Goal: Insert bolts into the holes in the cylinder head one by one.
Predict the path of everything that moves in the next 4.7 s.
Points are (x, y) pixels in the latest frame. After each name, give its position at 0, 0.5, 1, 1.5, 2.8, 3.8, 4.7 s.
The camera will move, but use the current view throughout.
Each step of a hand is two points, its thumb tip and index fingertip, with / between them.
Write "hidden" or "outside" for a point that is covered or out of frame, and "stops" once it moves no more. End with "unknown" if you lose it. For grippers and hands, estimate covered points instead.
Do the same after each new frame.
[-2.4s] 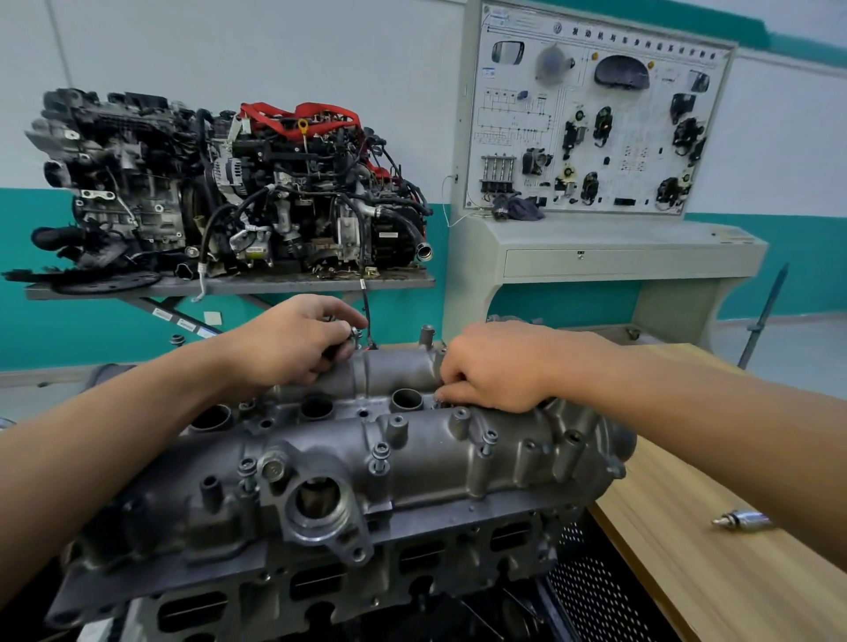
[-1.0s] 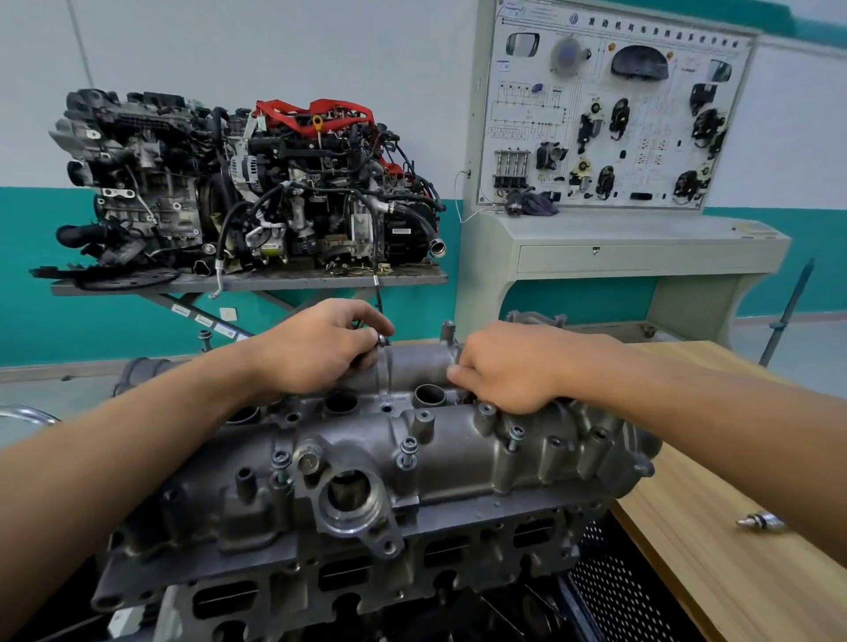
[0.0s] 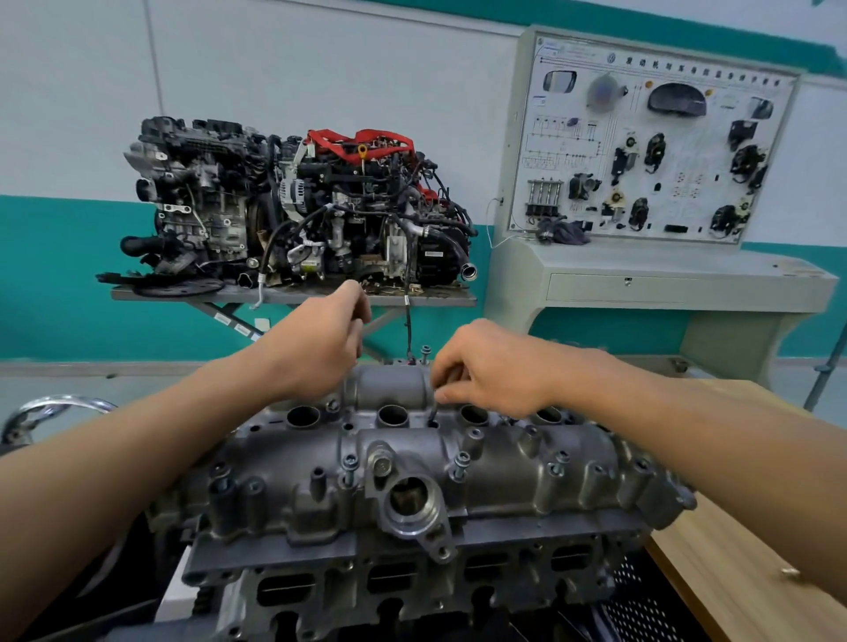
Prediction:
small steel bolt: hidden hidden hidden hidden (309, 343) (341, 422) hidden
left hand: (358, 318)/(363, 325) (356, 339)/(361, 344) (346, 335)/(358, 341) (344, 341)/(356, 346) (318, 332)/(330, 344) (301, 359)/(286, 378) (297, 361)/(265, 384)
right hand: (433, 395)/(437, 397) (410, 414)/(454, 419) (412, 415)/(453, 416) (413, 413)/(454, 418) (300, 341)/(312, 336) (341, 419)/(359, 420) (317, 413)/(368, 412)

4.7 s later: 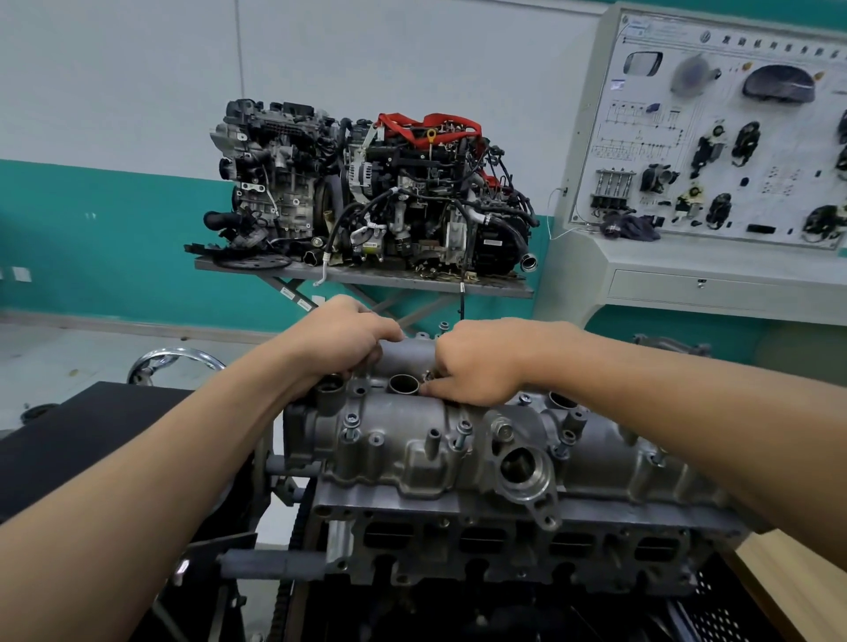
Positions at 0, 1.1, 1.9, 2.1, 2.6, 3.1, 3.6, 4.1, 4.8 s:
small steel bolt: hidden (364, 310) (358, 365) (362, 385) hidden hidden hidden hidden hidden
left hand: (399, 332)/(375, 350) (361, 306)/(369, 295) (344, 338)/(352, 357) (334, 341)/(338, 348) (328, 350)/(322, 358) (329, 348)/(322, 356) (327, 346)/(319, 355) (326, 347)/(314, 357) (327, 349)/(313, 358)
right hand: (417, 382)/(466, 385) (369, 339)/(365, 321) (373, 349)/(379, 354) (368, 371)/(379, 371) (365, 372)/(376, 378) (348, 376)/(363, 372) (353, 375)/(366, 379) (356, 369)/(365, 371) (354, 369)/(363, 371)

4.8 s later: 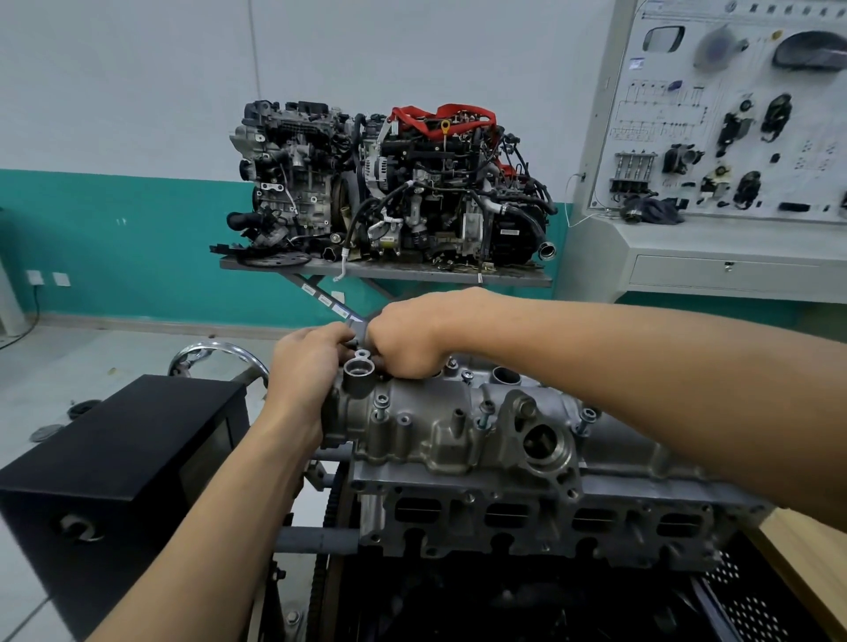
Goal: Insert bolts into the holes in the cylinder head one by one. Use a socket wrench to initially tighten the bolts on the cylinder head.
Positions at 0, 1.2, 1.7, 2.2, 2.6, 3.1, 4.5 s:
left hand: (354, 338)/(342, 346) (362, 346)/(360, 349) (353, 342)/(352, 349) (688, 338)/(670, 342) outside outside outside
right hand: (380, 356)/(389, 357) (388, 361)/(400, 370) (373, 309)/(415, 329) outside outside outside outside

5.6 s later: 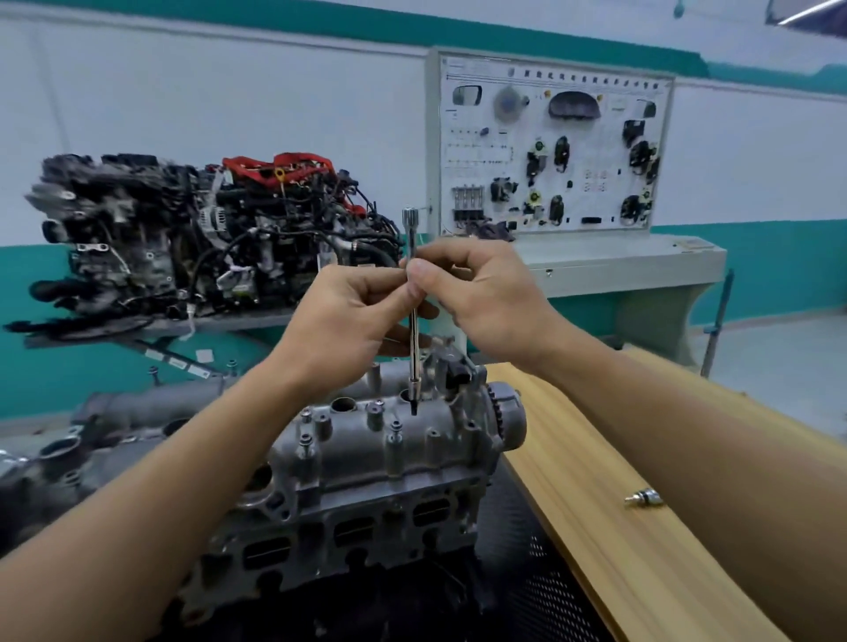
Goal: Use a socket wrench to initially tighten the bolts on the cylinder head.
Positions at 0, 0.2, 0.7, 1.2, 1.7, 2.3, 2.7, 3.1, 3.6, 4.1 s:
chrome extension bar with bit socket: (413, 312) (389, 316) (384, 327) (395, 331) (399, 331) (391, 331) (396, 335) stops
left hand: (424, 280)/(441, 291) (407, 284)/(421, 298) (421, 330)/(416, 328) (437, 347)/(427, 354) (431, 343)/(425, 353) (412, 353)/(423, 360) (410, 356)/(423, 359) (408, 358)/(418, 365) (404, 360)/(427, 365) (405, 366)/(426, 362)
right hand: (415, 266)/(408, 280) (395, 268)/(389, 284) (386, 283)/(383, 293) (397, 289)/(390, 301) (390, 287)/(400, 305) (376, 297)/(393, 292) (378, 294)/(393, 292) (380, 295)/(391, 305) (392, 302)/(381, 308) (396, 302)/(391, 314)

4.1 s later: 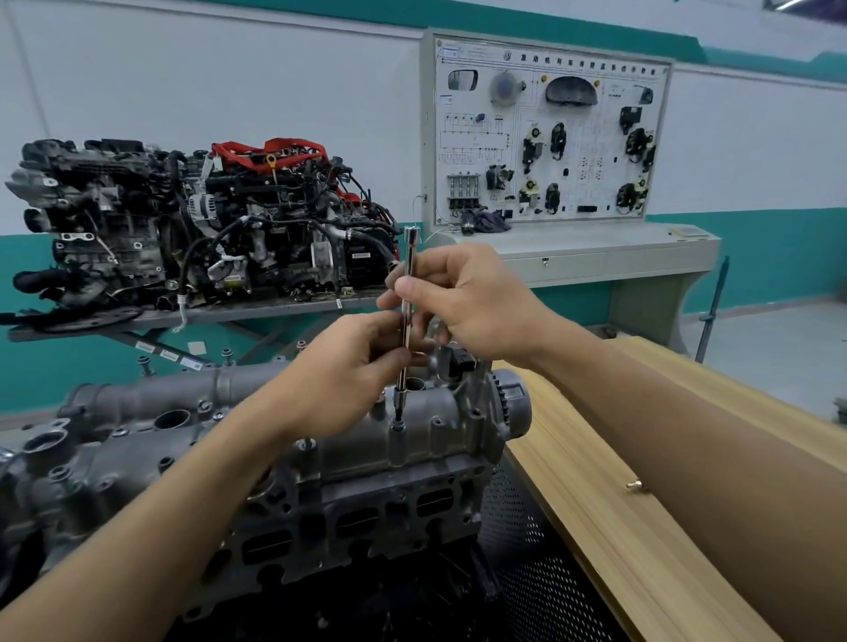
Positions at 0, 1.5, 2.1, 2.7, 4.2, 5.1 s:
chrome extension bar with bit socket: (405, 324) (400, 328) (400, 330) (401, 330) (399, 327) (294, 323)
left hand: (408, 353)/(431, 348) (424, 364)/(420, 372) (422, 353)/(418, 368) (424, 357)/(415, 373) (413, 381)/(418, 382) (315, 378)/(316, 380)
right hand: (399, 286)/(395, 299) (384, 311)/(404, 323) (379, 300)/(399, 322) (390, 312)/(394, 332) (387, 283)/(384, 313) (287, 273)/(265, 296)

